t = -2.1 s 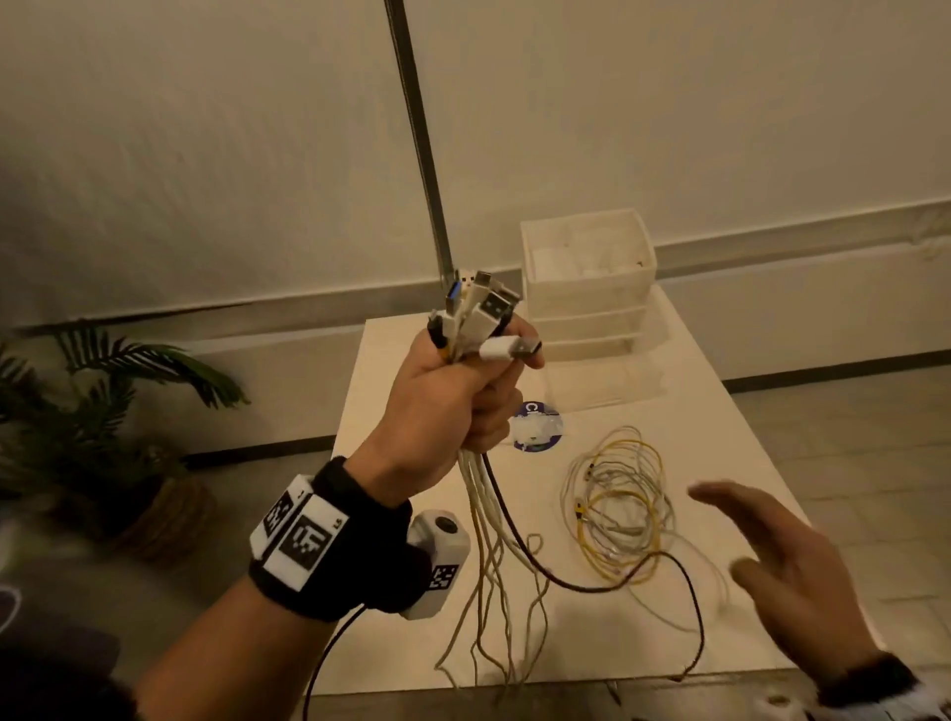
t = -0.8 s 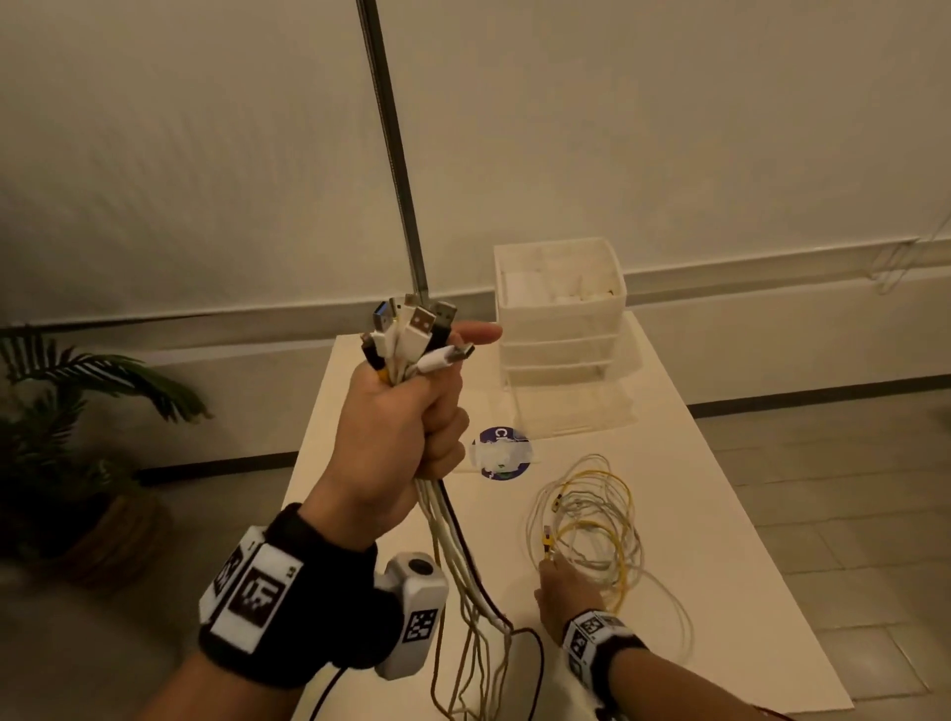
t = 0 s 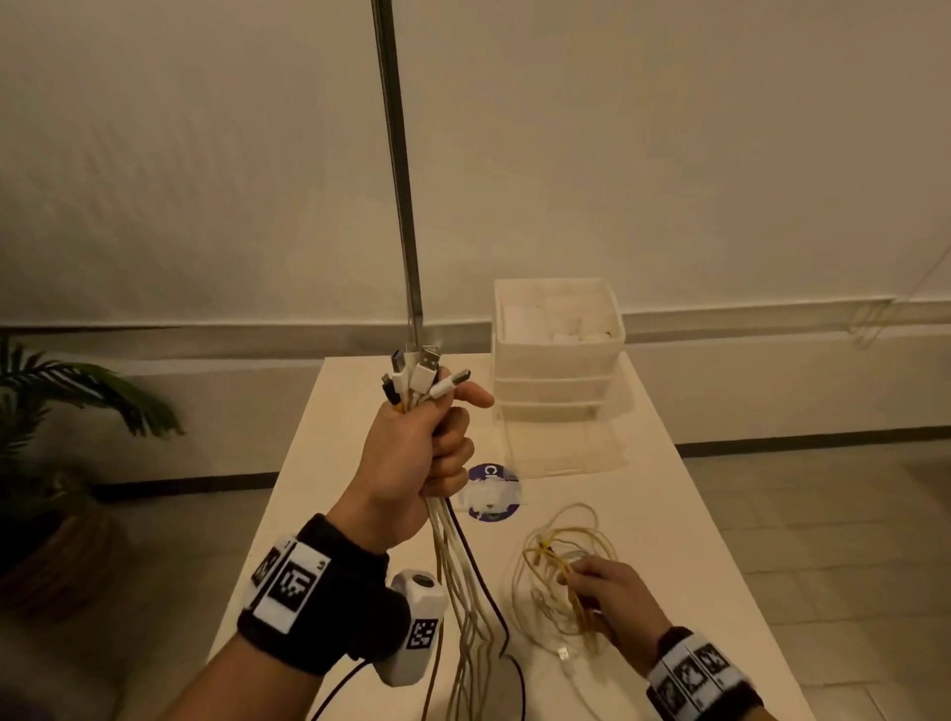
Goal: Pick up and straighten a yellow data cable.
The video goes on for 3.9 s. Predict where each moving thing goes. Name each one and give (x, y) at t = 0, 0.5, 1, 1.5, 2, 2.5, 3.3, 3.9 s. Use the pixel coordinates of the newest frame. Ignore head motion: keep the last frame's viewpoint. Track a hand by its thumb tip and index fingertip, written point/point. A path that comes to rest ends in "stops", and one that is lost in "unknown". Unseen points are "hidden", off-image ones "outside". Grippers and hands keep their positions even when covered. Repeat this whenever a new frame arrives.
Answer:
bundle of data cables: (444, 523) (454, 519) (457, 510) (486, 523) (405, 461) (460, 521) (466, 517) (431, 484)
yellow data cable: (562, 557) (551, 559) (582, 544) (543, 546) (540, 466) (592, 505) (555, 455) (560, 397)
left hand: (449, 380)/(486, 404) (467, 379)/(500, 407) (469, 375)/(509, 376) (532, 376)/(573, 398) (435, 308)/(402, 354) (520, 397)/(526, 423) (528, 393)/(535, 426) (464, 352)/(470, 365)
right hand: (568, 580)/(560, 591) (569, 522)/(570, 531) (583, 448)/(574, 473) (515, 410)/(500, 441) (584, 497)/(587, 526) (579, 417)/(567, 455) (561, 402)/(543, 433) (577, 420)/(566, 455)

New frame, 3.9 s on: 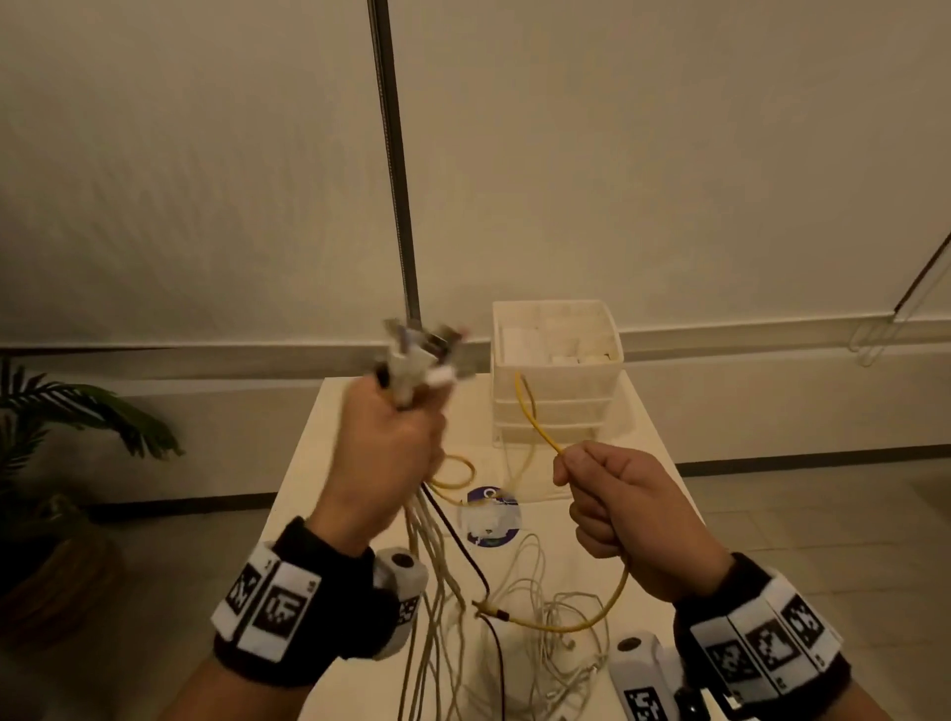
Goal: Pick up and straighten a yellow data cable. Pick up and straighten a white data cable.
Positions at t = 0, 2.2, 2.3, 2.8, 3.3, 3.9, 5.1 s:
bundle of data cables: (421, 520) hidden hidden (396, 649) (469, 633) (434, 510) (425, 527)
yellow data cable: (547, 437) hidden hidden (478, 702) (521, 670) (450, 488) hidden
white data cable: (565, 654) (565, 654) (565, 654) outside (503, 477) (487, 561) (576, 447)

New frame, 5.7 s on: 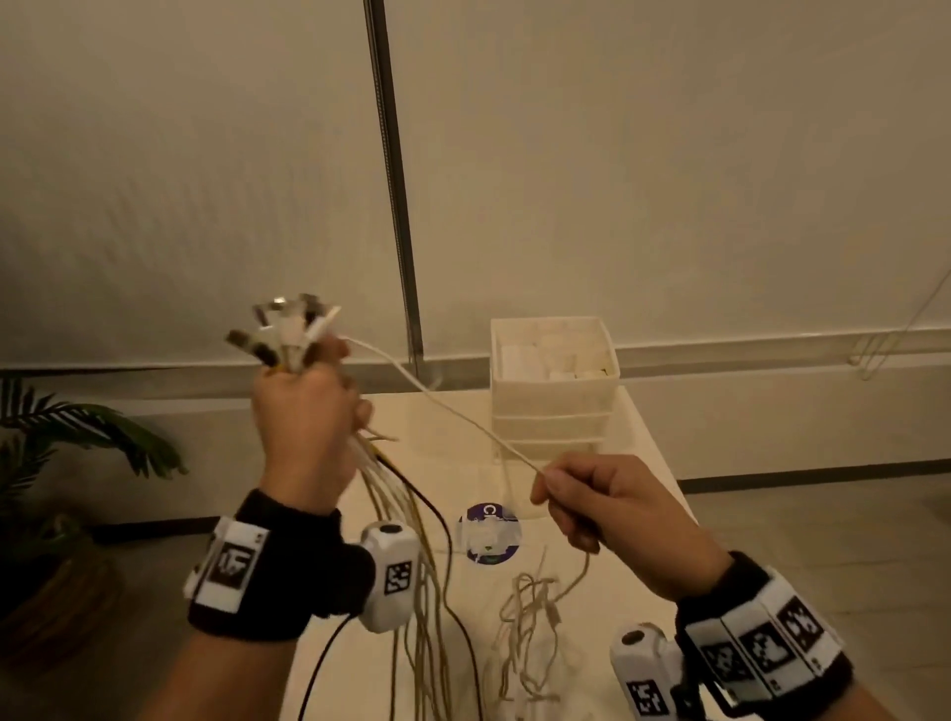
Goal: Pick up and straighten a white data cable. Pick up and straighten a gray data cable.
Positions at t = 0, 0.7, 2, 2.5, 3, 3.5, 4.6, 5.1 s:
bundle of data cables: (386, 498) (461, 561) (447, 548) hidden hidden hidden (361, 697) (401, 597)
white data cable: (498, 440) (573, 546) (538, 457) hidden hidden hidden hidden hidden
gray data cable: (525, 632) (525, 632) (537, 540) (538, 674) (538, 674) (538, 674) (534, 668) (578, 649)
left hand: (337, 338)/(349, 340) (510, 423)/(517, 435) (493, 402)/(487, 424) unknown
right hand: (548, 472)/(536, 505) (548, 445)/(520, 463) (541, 469)/(521, 470) unknown

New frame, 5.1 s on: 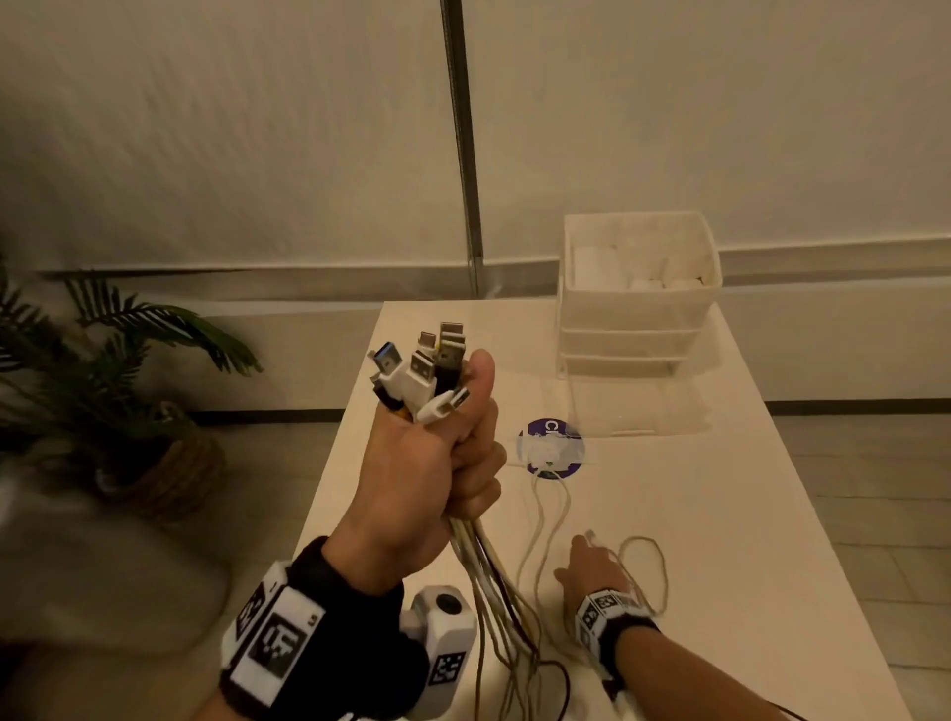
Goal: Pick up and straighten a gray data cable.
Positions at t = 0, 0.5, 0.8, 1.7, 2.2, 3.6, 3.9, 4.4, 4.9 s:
bundle of data cables: (471, 547) (488, 534) (519, 550) (554, 555) (430, 582) (471, 523) (488, 581) (436, 509) (509, 594)
gray data cable: (636, 562) (608, 563) (638, 557) (605, 520) (661, 401) (619, 409) (624, 425) (603, 422) (677, 566)
left hand: (487, 371)/(439, 431) (513, 352)/(473, 414) (559, 356)/(506, 415) (580, 345)/(600, 403) (575, 442)/(535, 452) (509, 344)/(512, 359) (576, 406)/(578, 400) (438, 334)/(448, 357) (584, 420)/(586, 452)
right hand: (563, 563)/(578, 541) (625, 569)/(621, 556) (673, 528)/(664, 537) (567, 461)/(566, 442) (701, 420)/(701, 471) (676, 447)/(649, 495) (654, 449)/(640, 501) (692, 489)/(661, 540) (639, 448)/(617, 511)

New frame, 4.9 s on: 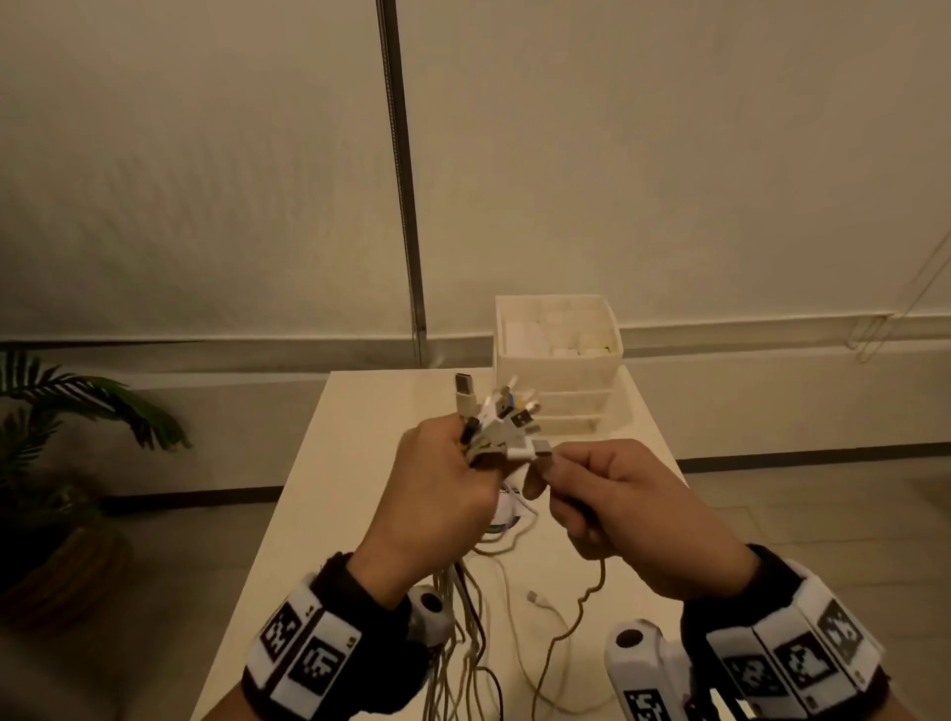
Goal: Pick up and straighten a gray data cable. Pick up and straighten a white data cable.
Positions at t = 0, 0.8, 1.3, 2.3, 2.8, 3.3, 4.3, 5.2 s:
bundle of data cables: (453, 587) (386, 528) (419, 552) (387, 593) hidden hidden (466, 589) (362, 511)
gray data cable: (594, 577) (538, 464) (524, 451) (515, 548) hidden hidden hidden hidden
white data cable: (523, 662) (523, 662) (523, 662) (523, 662) (523, 662) (523, 662) (584, 575) (574, 525)
left hand: (509, 444)/(509, 464) (411, 382)/(415, 402) (457, 402)/(450, 428) (426, 437)/(433, 457) unknown
right hand: (547, 459)/(532, 504) (579, 465)/(563, 508) (560, 472)/(547, 513) (578, 629)/(569, 662) unknown

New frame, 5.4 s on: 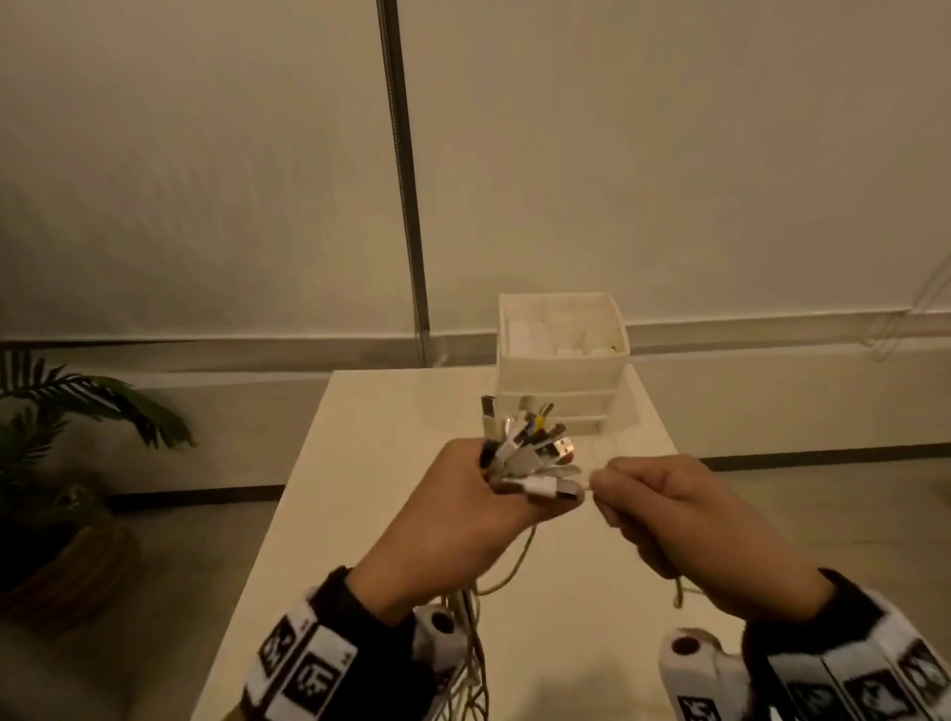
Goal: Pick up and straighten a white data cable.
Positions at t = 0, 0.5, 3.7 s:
bundle of data cables: (464, 612) (383, 518) hidden
white data cable: (587, 491) (553, 473) hidden
left hand: (574, 486)/(572, 488) (359, 370)/(377, 386) unknown
right hand: (597, 476)/(622, 531) (611, 490)/(623, 548) unknown

